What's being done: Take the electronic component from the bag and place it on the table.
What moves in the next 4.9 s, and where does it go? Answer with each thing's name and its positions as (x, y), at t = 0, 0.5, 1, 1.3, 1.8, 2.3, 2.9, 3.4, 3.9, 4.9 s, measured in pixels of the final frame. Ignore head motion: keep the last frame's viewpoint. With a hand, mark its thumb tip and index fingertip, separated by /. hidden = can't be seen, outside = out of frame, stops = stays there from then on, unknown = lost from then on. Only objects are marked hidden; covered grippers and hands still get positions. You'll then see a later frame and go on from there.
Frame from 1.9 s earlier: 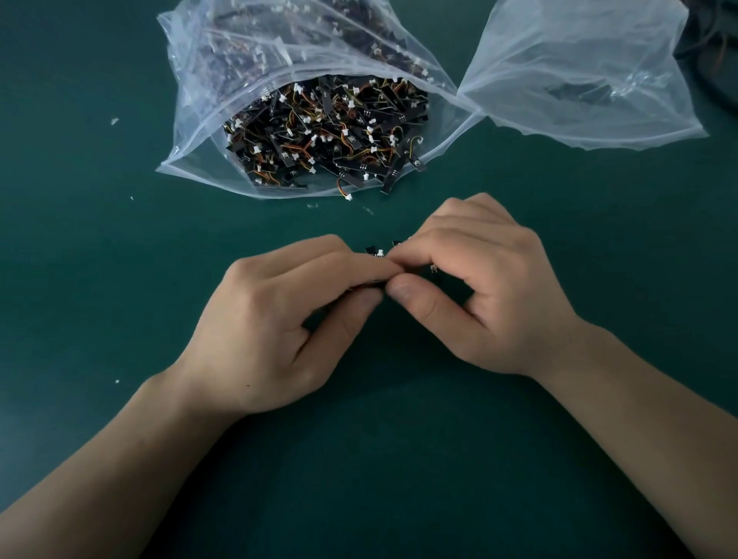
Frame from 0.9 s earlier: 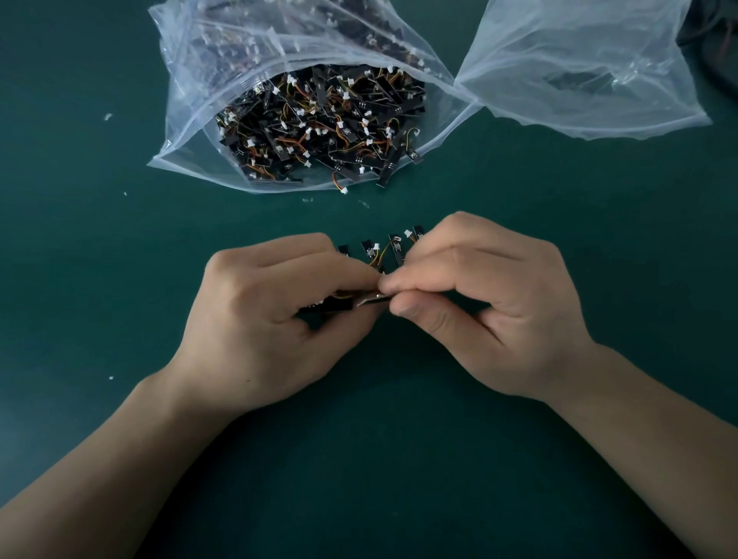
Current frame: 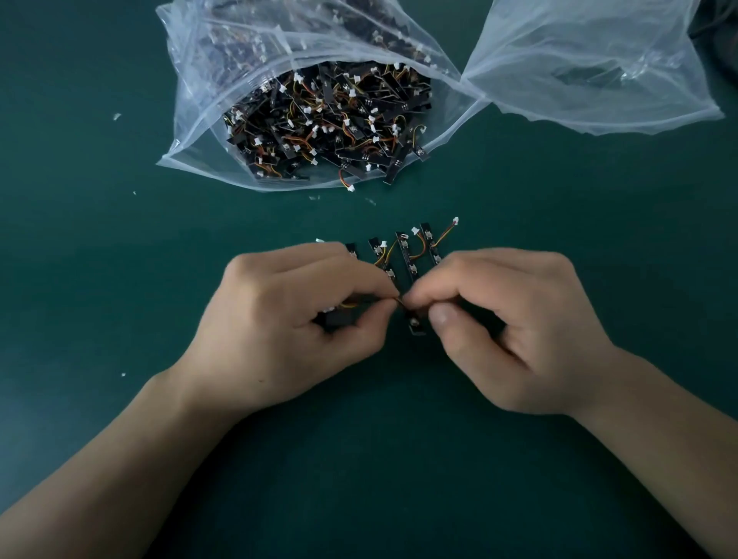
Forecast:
black circuit strip with orange wire: (413, 315) (425, 319) (434, 315) (428, 319) (465, 295) (455, 295) (451, 317) (458, 302) (456, 301) (451, 296)
black circuit strip with orange wire: hidden hidden hidden hidden hidden hidden (395, 319) (396, 334) (390, 333) (430, 336)
bunch of black wired circuit strips: (338, 316) (370, 334) (357, 335) (351, 333) (349, 335) (353, 336) (349, 331) (350, 343) (351, 349) (352, 331)
left hand: (374, 288)/(375, 295) (390, 302)/(388, 311) (401, 311)/(400, 312) (394, 309)/(391, 311) (399, 322)/(410, 312) (402, 315)/(400, 306) (407, 311)/(399, 306) (406, 322)/(366, 336) (407, 320)/(346, 346) (429, 349)/(419, 283)
right hand: (435, 296)/(418, 304) (431, 332)/(424, 323) (430, 320)/(423, 303) (428, 320)/(431, 318) (474, 307)/(489, 304) (465, 301)/(482, 299) (476, 326)/(493, 329) (476, 319)/(495, 321) (471, 313)/(463, 290) (465, 323)/(464, 331)

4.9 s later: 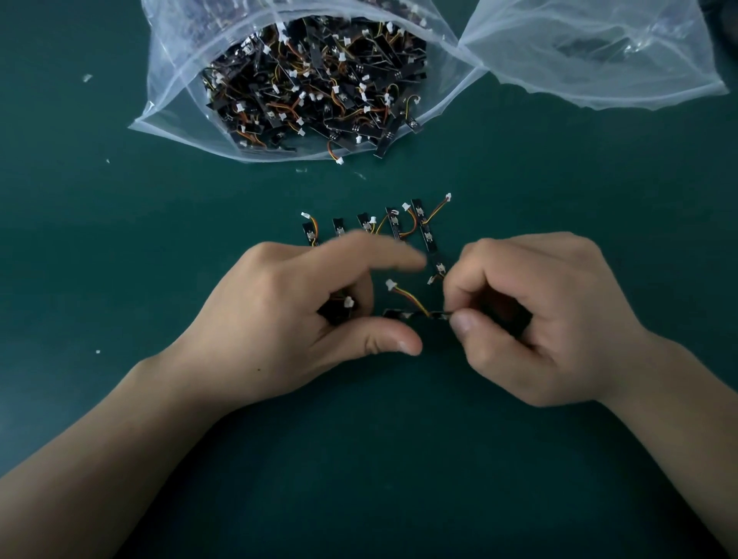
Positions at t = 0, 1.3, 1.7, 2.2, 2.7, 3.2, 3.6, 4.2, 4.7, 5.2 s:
black circuit strip with orange wire: (420, 315) (410, 304) (418, 327) (415, 324) (408, 318) (406, 317) (411, 300) (415, 294) (417, 295) (419, 303)
bunch of black wired circuit strips: (338, 308) (328, 305) (357, 339) (355, 335) (322, 300) (318, 293) stops
left hand: (418, 327)/(409, 259) (389, 281)/(383, 285) (396, 327)/(385, 335) (396, 312)/(401, 307) (367, 267)/(379, 252) (364, 259)/(375, 255) stops
right hand: (456, 301)/(454, 310) (399, 324)/(434, 308) (409, 340)/(447, 335) (427, 327)/(439, 335) (421, 312)/(443, 318) (425, 308)/(445, 319) (424, 302)/(477, 325) (432, 297)/(483, 320) (440, 295)/(428, 283) (438, 293)/(436, 298)

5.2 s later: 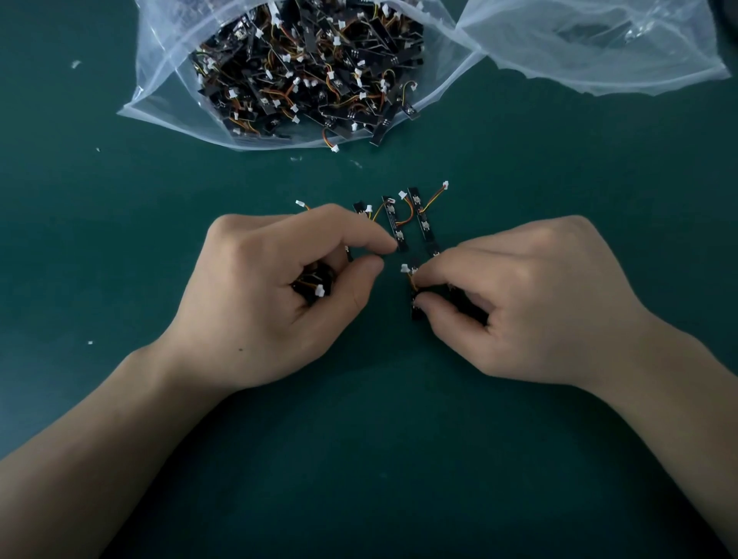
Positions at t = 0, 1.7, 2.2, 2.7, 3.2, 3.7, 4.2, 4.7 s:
black circuit strip with orange wire: hidden hidden hidden (396, 280) (410, 258) (385, 290) (363, 316) (398, 311)
bunch of black wired circuit strips: (314, 280) hidden hidden (326, 292) (333, 264) (328, 250) (308, 259) (281, 244)
right hand: (434, 282)/(432, 287) (377, 298)/(374, 267) (372, 297)/(362, 286) (403, 266)/(396, 270) (451, 245)/(446, 269) (391, 284)/(410, 294) (398, 291)/(368, 277) (390, 329)/(406, 316)

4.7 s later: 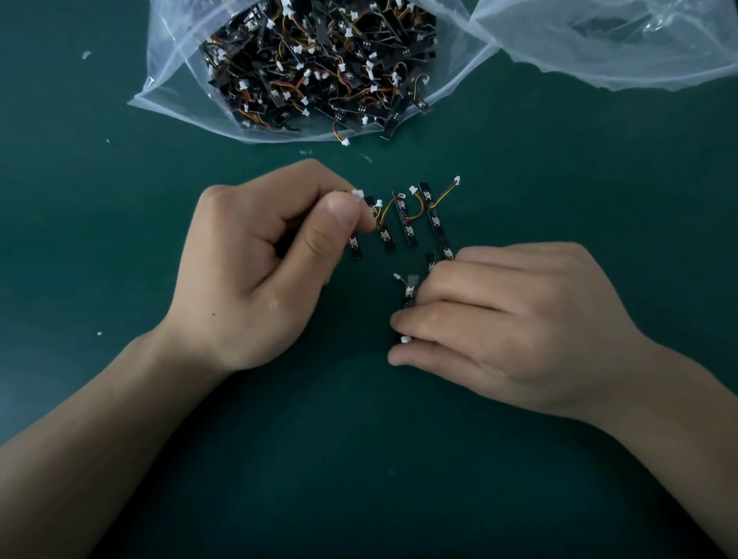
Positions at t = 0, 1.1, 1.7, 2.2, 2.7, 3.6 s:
black circuit strip with orange wire: (408, 307) (356, 311) (350, 307) (342, 304) (334, 306) (335, 310)
bunch of black wired circuit strips: (292, 236) hidden hidden hidden hidden (309, 253)
left hand: (340, 178)/(359, 221) (273, 141)/(311, 182) (283, 154)/(316, 193) (290, 154)/(319, 195) (296, 155)/(331, 190) (373, 218)/(374, 187)
right hand: (399, 325)/(415, 313) (358, 318)/(383, 320) (374, 306)/(374, 302) (364, 296)/(371, 302) (355, 293)/(365, 273) (456, 215)/(449, 250)

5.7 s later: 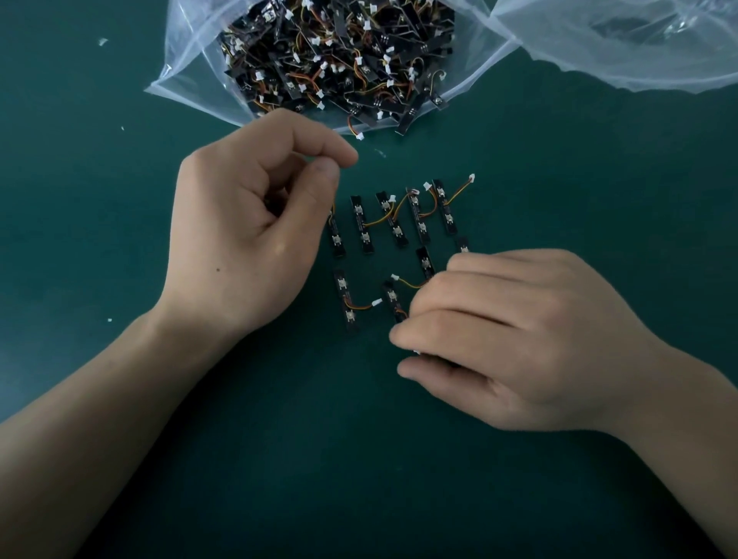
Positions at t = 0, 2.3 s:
black circuit strip with orange wire: (397, 309) (382, 315)
bunch of black wired circuit strips: (278, 201) (338, 287)
left hand: (312, 163)/(341, 167) (445, 211)/(447, 164)
right hand: (406, 334)/(416, 329) (397, 265)/(380, 256)

